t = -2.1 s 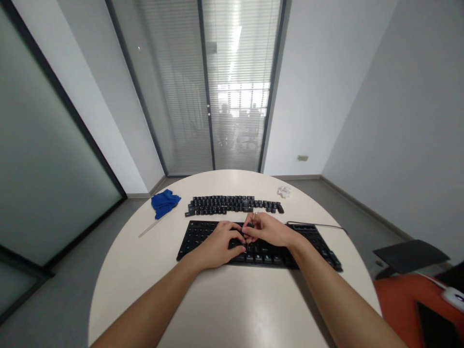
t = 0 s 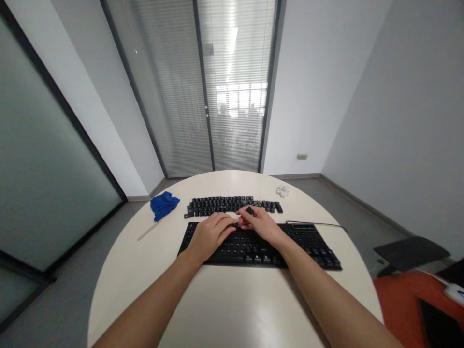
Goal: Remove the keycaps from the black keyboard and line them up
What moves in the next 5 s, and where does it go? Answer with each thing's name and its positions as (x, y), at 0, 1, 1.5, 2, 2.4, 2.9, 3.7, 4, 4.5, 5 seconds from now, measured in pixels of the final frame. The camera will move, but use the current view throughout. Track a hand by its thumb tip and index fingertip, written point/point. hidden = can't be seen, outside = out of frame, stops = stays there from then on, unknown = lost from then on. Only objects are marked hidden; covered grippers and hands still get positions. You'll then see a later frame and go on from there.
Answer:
wire keycap puller: (249, 212) (251, 213) (251, 212) (254, 213) (246, 227) (239, 236) (247, 230) (247, 229) (251, 221) (251, 220)
black keycap: (236, 224) (227, 213) stops
black keycap: hidden hidden hidden hidden hidden (239, 249) (239, 249) (241, 246) (239, 235) (238, 234)
left hand: (233, 228)/(236, 223) (229, 214)/(230, 213) (231, 216)/(230, 214) (238, 245)/(240, 226) (229, 243)/(232, 224) (230, 242)/(236, 230) (240, 252)/(242, 245) (241, 249)/(240, 245) (238, 236)/(240, 231) (240, 241)/(242, 237)
right hand: (238, 211)/(237, 216) (246, 204)/(243, 215) (247, 203)/(244, 216) (247, 205)/(245, 217) (239, 223)/(241, 229) (232, 242)/(232, 243) (238, 227)/(239, 231) (239, 225)/(239, 230) (242, 223)/(240, 230) (241, 222)/(241, 228)

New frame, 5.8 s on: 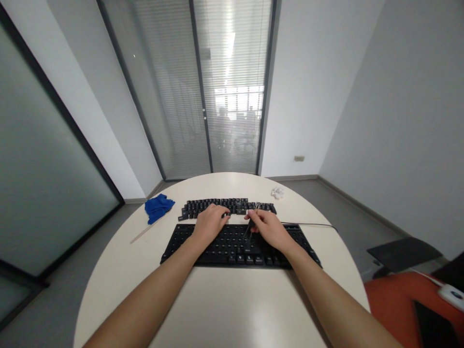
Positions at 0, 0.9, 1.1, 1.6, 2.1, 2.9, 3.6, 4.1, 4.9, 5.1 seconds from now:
wire keycap puller: (252, 219) (250, 223) (249, 224) (236, 234) (243, 232) (246, 222) (247, 220) (255, 217) stops
black keycap: hidden hidden hidden hidden (238, 251) (235, 234) (234, 236) (229, 221) (229, 214) (230, 215)
left hand: (228, 217)/(229, 214) (227, 217)/(228, 214) (229, 224)/(231, 221) (227, 242)/(235, 238) (236, 251)/(237, 243) (233, 242)/(236, 234) (234, 239)/(237, 236) (226, 225)/(230, 221) (228, 217)/(231, 212) (229, 218)/(232, 212)
right hand: (249, 210)/(246, 221) (248, 212)/(245, 222) (244, 217)/(242, 228) (230, 238)/(235, 246) (238, 222)/(238, 231) (238, 226)/(236, 230) (238, 223)/(239, 228) (254, 208)/(251, 219) stops

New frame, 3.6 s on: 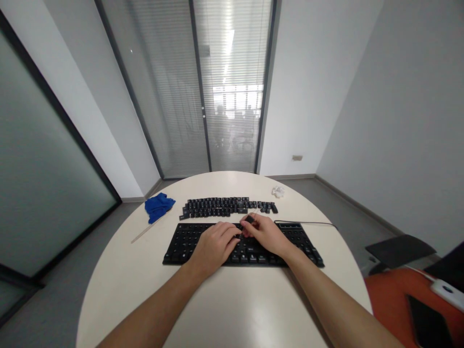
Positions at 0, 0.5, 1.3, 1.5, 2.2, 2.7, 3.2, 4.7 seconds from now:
wire keycap puller: (250, 219) (258, 216) (261, 215) (260, 216) (256, 229) (249, 232) (239, 230) (252, 234)
black keycap: (238, 235) (232, 220) (231, 214) stops
left hand: (238, 239)/(241, 235) (229, 225)/(233, 220) (231, 216)/(233, 212) (232, 217)/(235, 211) (239, 237)/(243, 234) (238, 237)/(243, 233) (233, 236)/(242, 233) (231, 236)/(240, 233)
right hand: (242, 222)/(242, 227) (257, 207)/(254, 218) (257, 208)/(255, 218) (256, 210)/(254, 219) (250, 225)/(252, 232) (243, 231)/(237, 236) (240, 238)/(229, 226) (251, 241)/(252, 250)

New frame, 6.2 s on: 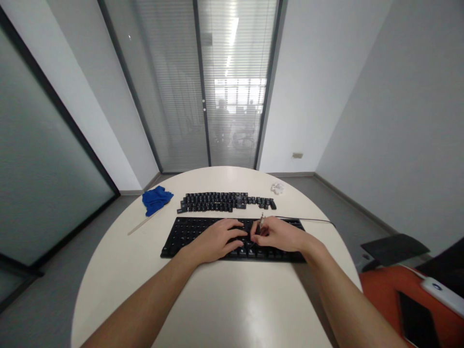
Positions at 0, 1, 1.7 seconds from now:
wire keycap puller: (259, 228) (256, 221) (258, 215)
black keycap: (252, 245) (240, 230) (230, 219)
left hand: (242, 243)/(248, 237) (239, 235)/(241, 229) (229, 222)/(234, 218)
right hand: (255, 241)/(253, 243) (246, 227)/(241, 225) (250, 218)/(249, 220)

